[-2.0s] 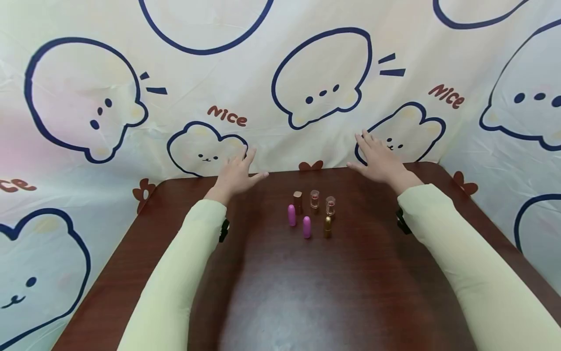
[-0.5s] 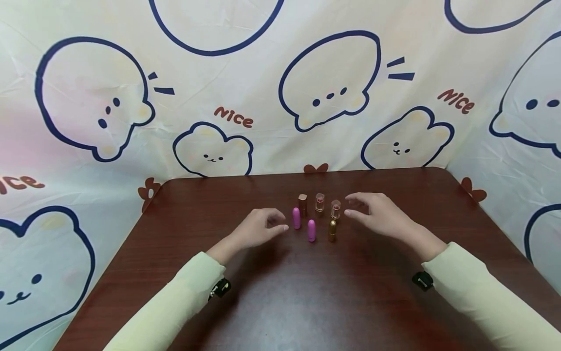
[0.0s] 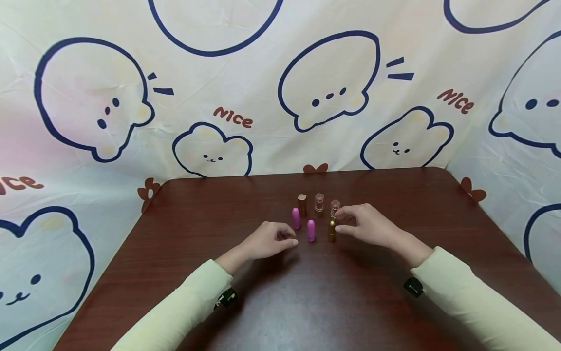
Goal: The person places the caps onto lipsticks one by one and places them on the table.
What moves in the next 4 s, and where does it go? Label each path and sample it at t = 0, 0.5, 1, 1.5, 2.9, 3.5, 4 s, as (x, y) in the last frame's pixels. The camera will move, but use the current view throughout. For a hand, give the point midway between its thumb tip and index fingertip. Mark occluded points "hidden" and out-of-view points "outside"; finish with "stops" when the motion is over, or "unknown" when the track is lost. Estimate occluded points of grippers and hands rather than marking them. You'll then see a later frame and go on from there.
gold lipstick cap: (332, 225) (333, 225) (334, 225) (340, 215) (326, 183) (321, 184) (320, 185)
gold lipstick base: (331, 236) (331, 237) (331, 236) (331, 224) (308, 184) (302, 186) (301, 187)
left hand: (291, 240) (296, 246) (298, 243) (294, 231) (290, 187) (296, 187) (296, 187)
right hand: (329, 223) (325, 229) (327, 227) (334, 216) (321, 183) (315, 184) (315, 185)

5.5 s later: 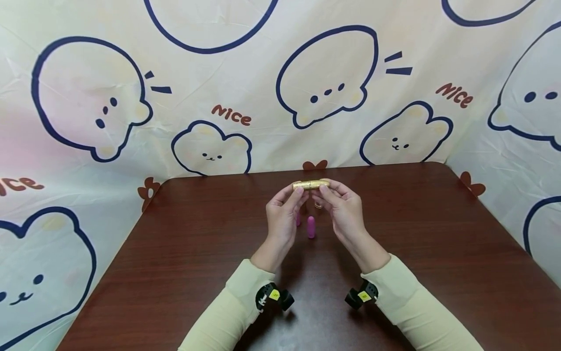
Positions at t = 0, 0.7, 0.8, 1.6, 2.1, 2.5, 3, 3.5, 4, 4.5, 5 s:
gold lipstick cap: (320, 183) (342, 177) (343, 177) (356, 174) (367, 173) (377, 173) (387, 177) (402, 177) (413, 178) (417, 184) (420, 195)
gold lipstick base: (302, 184) (283, 182) (281, 182) (267, 184) (255, 186) (248, 187) (238, 189) (223, 192) (215, 196) (203, 199) (194, 201)
left hand: (295, 185) (271, 183) (269, 184) (255, 185) (243, 187) (236, 189) (228, 186) (215, 191) (211, 195) (200, 197) (190, 200)
right hand: (316, 182) (338, 175) (339, 176) (351, 173) (362, 172) (372, 173) (383, 176) (397, 177) (410, 177) (414, 181) (416, 194)

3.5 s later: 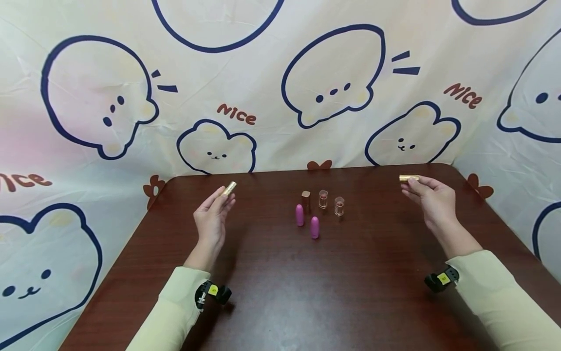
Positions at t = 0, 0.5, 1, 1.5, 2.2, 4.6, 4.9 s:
gold lipstick cap: (408, 178) (420, 180) (424, 185) (426, 196) (431, 201) stops
gold lipstick base: (228, 191) (220, 195) (208, 198) (199, 200) (194, 203) (188, 212) (188, 212)
left hand: (220, 189) (215, 194) (204, 195) (195, 199) (191, 202) (184, 212) (183, 210)
right hand: (403, 178) (416, 179) (420, 183) (422, 196) (426, 205) (441, 209) (430, 207)

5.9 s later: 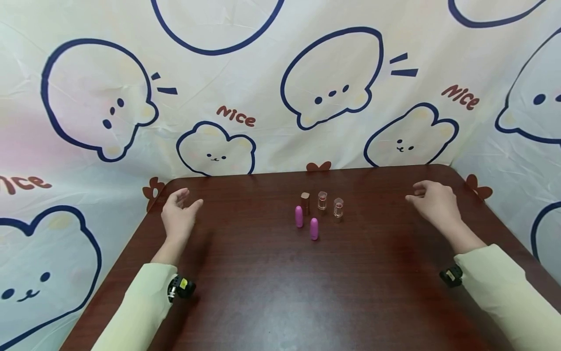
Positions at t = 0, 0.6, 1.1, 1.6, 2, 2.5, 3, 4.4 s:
pink lipstick cap: (314, 224) (314, 224) (314, 224) (314, 224) (314, 225) (314, 225) (320, 216) (326, 176)
pink lipstick base: (314, 236) (314, 236) (314, 236) (314, 236) (314, 236) (314, 237) (316, 227) (308, 182)
left hand: (188, 193) (237, 205) (258, 217) (273, 230) (278, 235) (282, 235) (285, 235) (291, 192)
right hand: (405, 193) (362, 208) (334, 220) (316, 225) (308, 226) (307, 227) (313, 218) (320, 176)

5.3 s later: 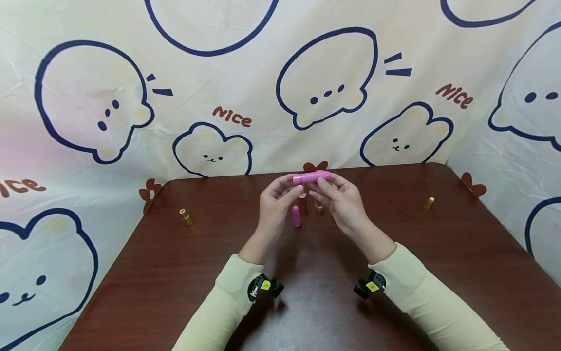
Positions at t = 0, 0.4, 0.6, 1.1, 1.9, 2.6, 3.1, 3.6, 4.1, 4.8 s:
pink lipstick cap: (320, 175) (319, 178) (319, 178) (336, 173) (355, 172) (365, 175) (378, 177) (396, 178) (411, 185) (434, 194)
pink lipstick base: (301, 179) (300, 180) (300, 181) (291, 177) (271, 178) (256, 184) (247, 187) (237, 195) (227, 202) (206, 211)
left hand: (293, 181) (295, 181) (295, 182) (282, 179) (259, 180) (244, 185) (236, 187) (228, 195) (222, 203) (203, 211)
right hand: (312, 177) (312, 178) (312, 179) (327, 173) (345, 172) (355, 175) (370, 177) (387, 179) (402, 186) (426, 196)

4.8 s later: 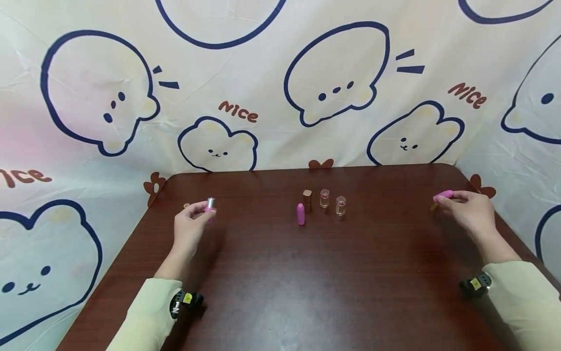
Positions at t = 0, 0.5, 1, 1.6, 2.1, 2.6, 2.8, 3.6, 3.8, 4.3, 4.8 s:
pink lipstick cap: (444, 196) (454, 204) (452, 211) (450, 213) (449, 213) (449, 212) (448, 212) (448, 214) (448, 214) (448, 214) hidden
pink lipstick base: (210, 207) (195, 214) (184, 219) (182, 221) stops
left hand: (207, 207) (191, 212) (178, 217) (177, 217) (177, 219) (177, 220) (177, 221) (169, 210) (167, 207) (177, 198) (219, 197)
right hand: (434, 198) (445, 207) (444, 216) (442, 219) (442, 220) (442, 220) (441, 220) (450, 211) (451, 202) (423, 189) (390, 189)

